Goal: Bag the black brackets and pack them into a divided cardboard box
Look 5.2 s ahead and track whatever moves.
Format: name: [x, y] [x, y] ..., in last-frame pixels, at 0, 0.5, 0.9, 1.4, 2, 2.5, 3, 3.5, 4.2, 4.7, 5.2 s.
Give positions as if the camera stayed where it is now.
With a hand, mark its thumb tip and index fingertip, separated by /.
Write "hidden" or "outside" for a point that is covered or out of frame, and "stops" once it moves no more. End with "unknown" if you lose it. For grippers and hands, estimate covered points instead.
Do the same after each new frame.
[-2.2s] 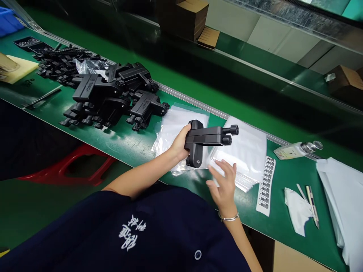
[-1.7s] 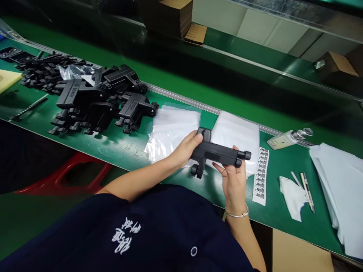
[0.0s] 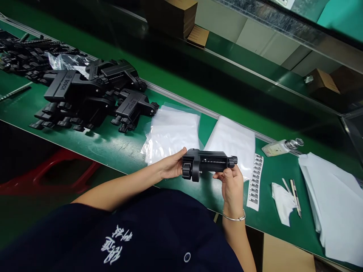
black plastic bracket: [205, 162] [188, 163] [187, 153] [180, 150] [180, 150] [180, 150] [183, 150] [185, 158] [184, 158] [184, 158] [189, 159]
strip of barcode labels: [255, 181] [255, 181] [255, 181] [251, 180] [259, 206] [258, 193] [257, 184] stops
small barcode label: hidden hidden hidden hidden [254, 225] [260, 230] [257, 195] [186, 159] [186, 159] [186, 160] [188, 161]
left hand: [187, 147]/[193, 159] [195, 141]/[202, 147] [189, 138]/[187, 142] [229, 183]/[229, 183] [251, 225]/[258, 217] [254, 225]/[259, 208] [181, 144]/[186, 137] [178, 155]/[184, 147] [178, 155]/[184, 147] [176, 164]/[182, 163] [181, 166]/[182, 163]
right hand: [226, 167]/[223, 165] [193, 173]/[199, 161] [257, 181]/[256, 173] [251, 203]/[249, 207] [255, 230]/[257, 228] [264, 232]/[263, 228] [265, 203]/[259, 199] [191, 154]/[191, 159] [190, 154]/[190, 160] [194, 155]/[193, 154] [194, 160]/[194, 151]

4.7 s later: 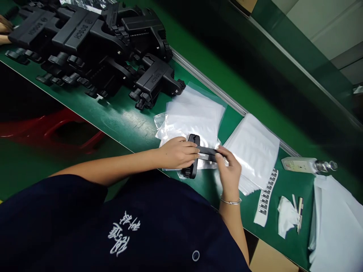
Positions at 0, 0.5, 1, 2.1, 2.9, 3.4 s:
black plastic bracket: [202, 154] [206, 156] [214, 160] [239, 171] [245, 184] [243, 191]
small barcode label: [204, 157] [209, 161] [214, 165] hidden hidden hidden
clear plastic bag: [187, 132] [187, 132] [187, 132] [186, 139] [188, 142] [187, 142]
left hand: [194, 160]/[198, 159] [198, 163]/[199, 160] [187, 143]/[189, 143] [184, 149]/[179, 150] [187, 139]/[192, 138] [192, 144]/[197, 137]
right hand: [215, 155]/[213, 153] [212, 160]/[213, 149] [221, 175]/[236, 162] [259, 184]/[266, 172] [253, 186]/[259, 167] [248, 188]/[253, 167]

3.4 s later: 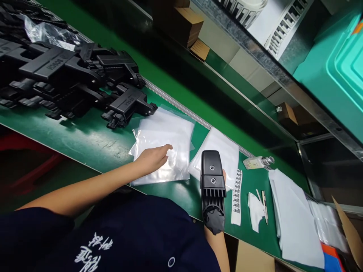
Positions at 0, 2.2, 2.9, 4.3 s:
black plastic bracket: [213, 189] [187, 184] [170, 183] outside
clear plastic bag: [162, 156] [190, 200] [180, 184] outside
left hand: [166, 156]/[171, 150] [198, 193]/[212, 180] [177, 177]/[186, 153] [223, 232]/[221, 232]
right hand: [215, 184]/[217, 167] [183, 190]/[176, 183] [260, 193]/[260, 191] outside

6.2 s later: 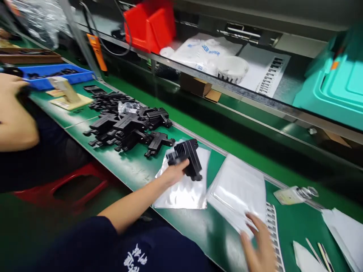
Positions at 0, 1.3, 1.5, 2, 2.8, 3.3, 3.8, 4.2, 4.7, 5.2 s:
black plastic bracket: [187, 156] [214, 201] [213, 203] [202, 207] [203, 189] [198, 172] [206, 184] [208, 184] [209, 184] [214, 204]
left hand: [190, 159]/[191, 156] [204, 201]/[208, 181] [201, 216]/[209, 194] [194, 219]/[199, 191] [195, 172]/[197, 169] [185, 154]/[191, 161] [194, 160]/[197, 167] [196, 180]/[197, 166] [198, 165]/[201, 164] [213, 180]/[216, 176]

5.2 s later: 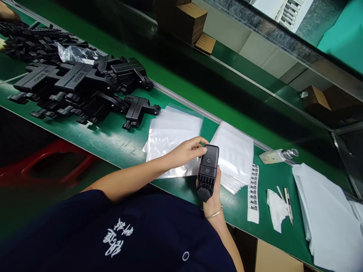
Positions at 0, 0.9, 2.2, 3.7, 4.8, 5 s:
black plastic bracket: [208, 172] [203, 161] [179, 153] [179, 153] [183, 160] [183, 160]
strip of barcode labels: [254, 193] [254, 193] [248, 204] [251, 199] stops
small barcode label: hidden hidden hidden [252, 225] [186, 160] [186, 160]
left hand: [208, 151]/[211, 146] [187, 147]/[190, 155] [234, 208]/[234, 207] [247, 222]/[251, 216] [177, 158]/[185, 150] [177, 158]/[185, 150]
right hand: [217, 164]/[202, 164] [221, 167]/[218, 162] [250, 230]/[252, 233] [256, 232]/[253, 230] [191, 156]/[191, 162] [191, 156]/[191, 161]

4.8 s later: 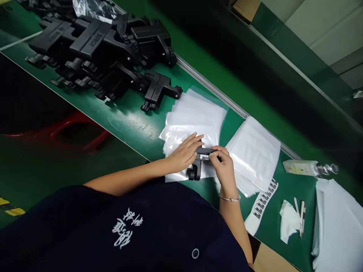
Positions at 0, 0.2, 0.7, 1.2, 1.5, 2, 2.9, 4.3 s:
black plastic bracket: [201, 156] [201, 156] [201, 156] [205, 157] [206, 158] [227, 158] [256, 175] [256, 206]
small barcode label: [205, 157] [205, 157] [204, 158] [206, 159] [207, 160] [228, 164] [266, 173] hidden
left hand: [196, 153]/[205, 146] [196, 153]/[205, 146] [196, 153]/[205, 145] [200, 164]/[202, 161] [198, 167]/[200, 163] [193, 175]/[196, 165] [182, 169]/[186, 168] [193, 158]/[192, 160]
right hand: [211, 154]/[210, 160] [211, 154]/[210, 159] [209, 154]/[209, 160] [215, 164]/[215, 152] [215, 162]/[215, 152] [233, 176]/[250, 165] [273, 192]/[281, 181] [264, 206]/[259, 177]

